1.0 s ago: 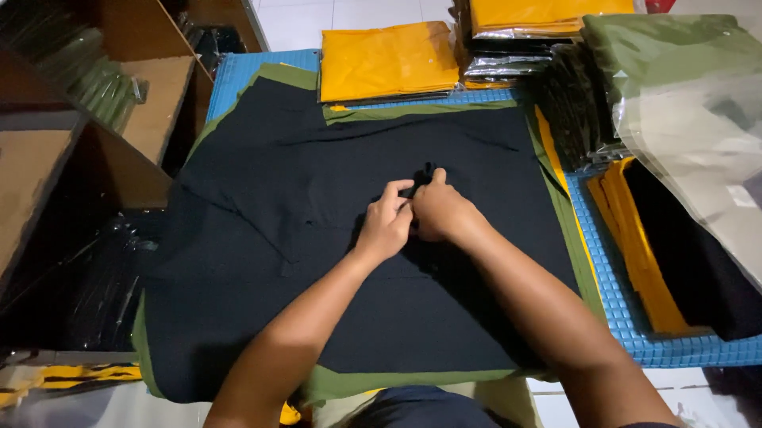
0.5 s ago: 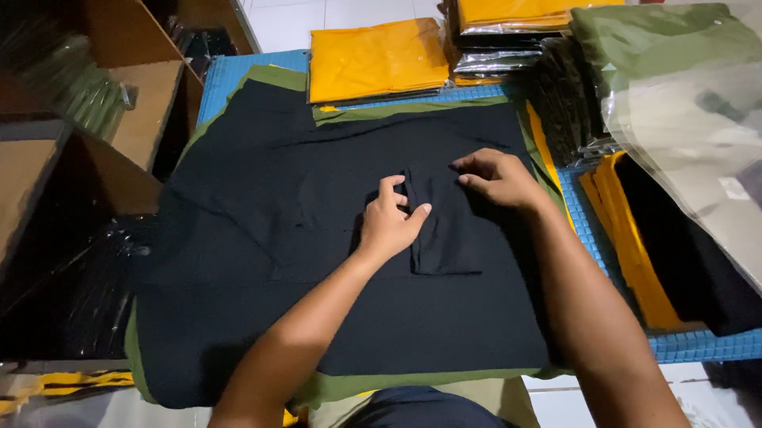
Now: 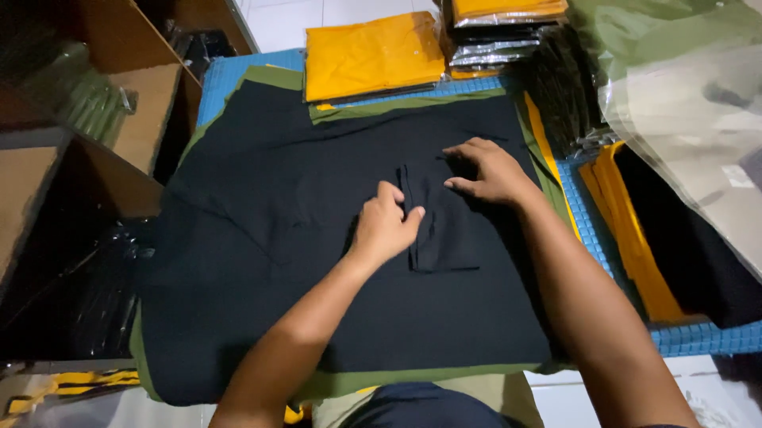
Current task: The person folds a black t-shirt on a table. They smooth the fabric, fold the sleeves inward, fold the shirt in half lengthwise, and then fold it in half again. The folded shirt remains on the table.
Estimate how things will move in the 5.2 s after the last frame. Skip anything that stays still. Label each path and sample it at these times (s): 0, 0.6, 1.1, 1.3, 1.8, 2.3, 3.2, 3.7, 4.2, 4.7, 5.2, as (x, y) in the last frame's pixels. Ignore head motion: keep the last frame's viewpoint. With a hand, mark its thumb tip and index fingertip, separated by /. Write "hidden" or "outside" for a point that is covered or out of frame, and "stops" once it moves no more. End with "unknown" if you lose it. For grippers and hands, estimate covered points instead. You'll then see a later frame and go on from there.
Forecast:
left hand: (419, 211)/(399, 201) (433, 276)/(432, 263) (437, 265)/(429, 276) (427, 267)/(426, 274) (466, 290)/(476, 234) (473, 318)/(480, 254) (459, 253)/(448, 227) (430, 223)/(420, 179) (439, 232)/(424, 186) (480, 323)/(478, 258) (473, 275)/(466, 250)
right hand: (447, 184)/(445, 154) (407, 180)/(413, 170) (407, 172)/(415, 168) (412, 164)/(422, 159) (432, 193)/(420, 185) (428, 171)/(430, 163) (420, 136)/(426, 134) (457, 252)/(456, 177) (468, 279)/(454, 181) (459, 188)/(447, 162) (465, 185)/(469, 159)

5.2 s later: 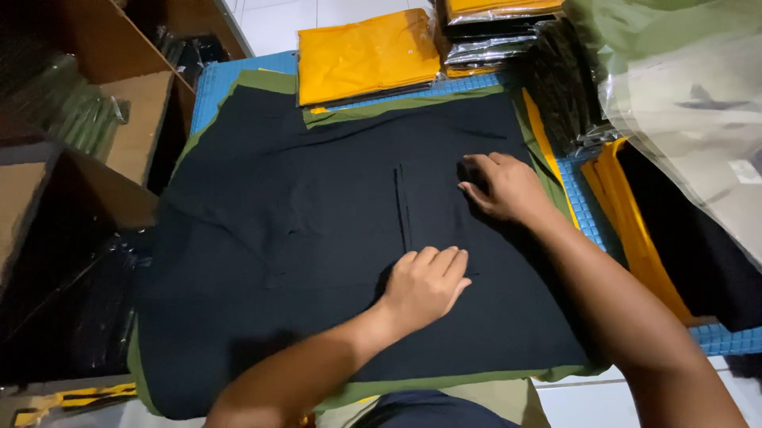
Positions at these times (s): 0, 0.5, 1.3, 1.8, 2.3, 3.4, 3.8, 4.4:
black t-shirt: (374, 225) (374, 225) (374, 225) (379, 225) (420, 212) (386, 225) (380, 219) (346, 220)
left hand: (472, 280)/(464, 255) (473, 268)/(470, 268) (459, 258)/(467, 244) (410, 220)/(383, 178) (405, 222)/(381, 184) (447, 142)/(457, 146) (411, 129)/(425, 129) (290, 139)/(303, 133)
right hand: (463, 186)/(466, 160) (461, 192)/(467, 159) (450, 208)/(443, 183) (457, 218)/(446, 168) (558, 200)/(536, 151) (456, 217)/(445, 193) (430, 260)/(439, 261) (292, 267)/(279, 262)

